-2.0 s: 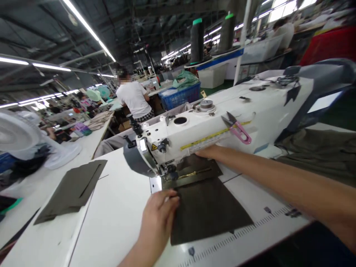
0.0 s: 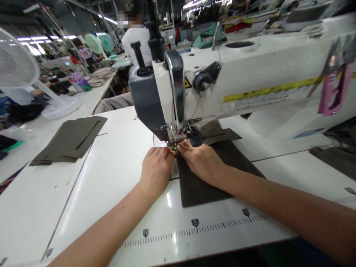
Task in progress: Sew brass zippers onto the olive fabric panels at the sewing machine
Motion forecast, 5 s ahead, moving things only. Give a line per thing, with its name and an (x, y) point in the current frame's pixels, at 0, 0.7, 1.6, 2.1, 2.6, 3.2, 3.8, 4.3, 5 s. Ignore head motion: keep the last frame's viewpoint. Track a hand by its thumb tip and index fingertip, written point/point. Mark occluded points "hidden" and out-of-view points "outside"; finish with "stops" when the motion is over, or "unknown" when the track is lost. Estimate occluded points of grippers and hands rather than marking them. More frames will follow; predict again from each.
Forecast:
olive fabric panel with brass zipper: (211, 167) (210, 166) (183, 200) (185, 207) (190, 201) (197, 206) (206, 208) (206, 179) (207, 188)
left hand: (173, 157)/(173, 159) (170, 155)/(173, 157) (175, 186)/(181, 172) (172, 180)/(177, 181) (186, 181)/(191, 174) (200, 193)/(212, 184) (196, 181)/(198, 169) (173, 154)/(172, 157) (171, 188)/(184, 175)
right hand: (183, 153)/(176, 151) (182, 152)/(176, 153) (214, 205)/(215, 219) (215, 195)/(212, 209) (221, 195)/(209, 194) (217, 189)/(202, 181) (218, 165)/(198, 161) (153, 205)/(160, 179) (202, 148)/(195, 137)

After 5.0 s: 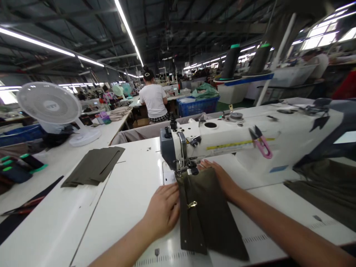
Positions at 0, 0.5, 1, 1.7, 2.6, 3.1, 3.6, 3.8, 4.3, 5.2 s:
olive fabric panel with brass zipper: (209, 211) (210, 211) (212, 208) (209, 207) (205, 195) (207, 196) (203, 186) (203, 182) (202, 179) (204, 179)
left hand: (181, 206)/(190, 196) (185, 202)/(188, 191) (182, 200)/(187, 193) (183, 195)/(189, 192) (182, 198)/(187, 194) (183, 205)/(189, 202) (181, 194)/(188, 190) (181, 187)/(185, 184) (180, 200)/(187, 189) (184, 202)/(188, 195)
right hand: (204, 177)/(198, 168) (206, 172)/(213, 172) (212, 169)/(212, 171) (191, 191)/(184, 182) (192, 209)/(188, 192) (202, 223)/(190, 217) (196, 209)/(187, 204) (194, 200)/(184, 195) (188, 184)/(187, 180) (188, 170)/(192, 171)

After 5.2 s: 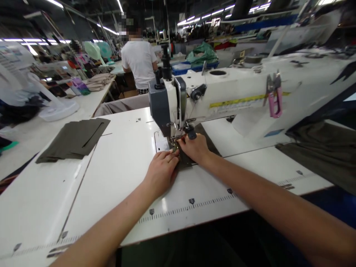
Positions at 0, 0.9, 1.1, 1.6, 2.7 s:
olive fabric panel with brass zipper: (197, 146) (196, 143) (193, 140) (192, 141) (189, 140)
left hand: (176, 169)/(181, 162) (175, 159)/(180, 154) (174, 155)/(180, 151) (169, 160)/(176, 158) (170, 150)/(172, 150)
right hand: (181, 139)/(185, 140) (184, 157)/(176, 152) (183, 152)/(174, 149) (182, 158)/(176, 153) (179, 147)/(175, 149)

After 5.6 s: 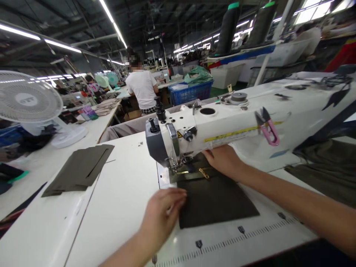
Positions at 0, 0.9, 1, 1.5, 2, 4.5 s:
olive fabric panel with brass zipper: (211, 191) (208, 186) (208, 185) (207, 182) (207, 183) hidden
left hand: (181, 199)/(190, 196) (175, 181)/(179, 180) (174, 180)/(178, 179) (173, 178)/(176, 179) (173, 177)/(176, 177) (134, 218)/(138, 204)
right hand: (197, 151)/(197, 153) (185, 177)/(179, 176) (185, 176)/(179, 175) (184, 174)/(179, 175) (183, 173)/(179, 174) unknown

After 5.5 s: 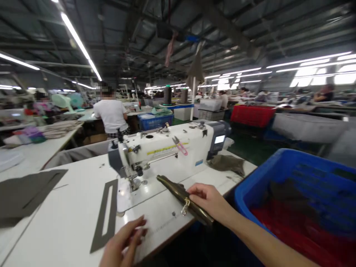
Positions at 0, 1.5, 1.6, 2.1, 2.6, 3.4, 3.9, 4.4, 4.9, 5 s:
olive slotted facing strip: (106, 214) (106, 214) (106, 214) (106, 214) (106, 214) (106, 214) (106, 214) (107, 216) (124, 243) (122, 246)
olive fabric panel with brass zipper: (185, 199) (168, 220) (168, 220) (176, 210) (169, 205) (166, 209) (162, 208) (165, 209) (164, 214) (163, 214)
left hand: (142, 230)/(148, 218) (144, 224)/(149, 222) (145, 221)/(149, 219) (147, 217)/(147, 220) (158, 240)/(146, 200) (156, 248)/(142, 198) (156, 245)/(140, 201) outside/(107, 232) outside/(118, 241) outside/(117, 241)
right hand: (191, 195)/(188, 196) (161, 180)/(162, 180) (163, 176)/(163, 177) (171, 176)/(174, 183) (166, 177)/(169, 181) (160, 199)/(159, 183) (149, 200)/(145, 190) (149, 204)/(143, 198) (146, 209)/(135, 202) (147, 208)/(136, 200)

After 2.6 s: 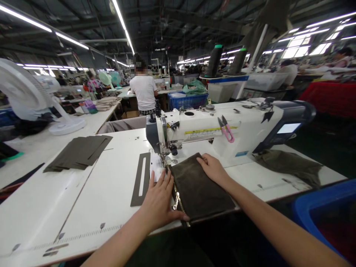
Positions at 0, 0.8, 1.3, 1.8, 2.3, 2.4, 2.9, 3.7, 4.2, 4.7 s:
olive slotted facing strip: (141, 178) (141, 178) (141, 178) (142, 180) (154, 204) (153, 206) (153, 208) (170, 207) (165, 197) (168, 202)
olive fabric panel with brass zipper: (199, 188) (195, 190) (192, 188) (194, 189) (194, 195) (192, 194) (191, 192) (192, 192) stops
left hand: (187, 216)/(176, 176) (186, 222)/(172, 173) (185, 219)/(170, 175) (147, 224)/(143, 194) (145, 223)/(151, 203) (147, 228)/(150, 203) (142, 185)/(152, 177) (163, 181)/(168, 175) (162, 182)/(169, 173) (161, 183)/(168, 175)
right hand: (198, 159)/(200, 164) (189, 179)/(189, 163) (178, 177)/(175, 166) (178, 180)/(172, 173) (176, 184)/(165, 175) (176, 184)/(166, 174) (175, 183)/(168, 172) (173, 182)/(165, 170) (173, 182)/(167, 167) (174, 184)/(169, 168)

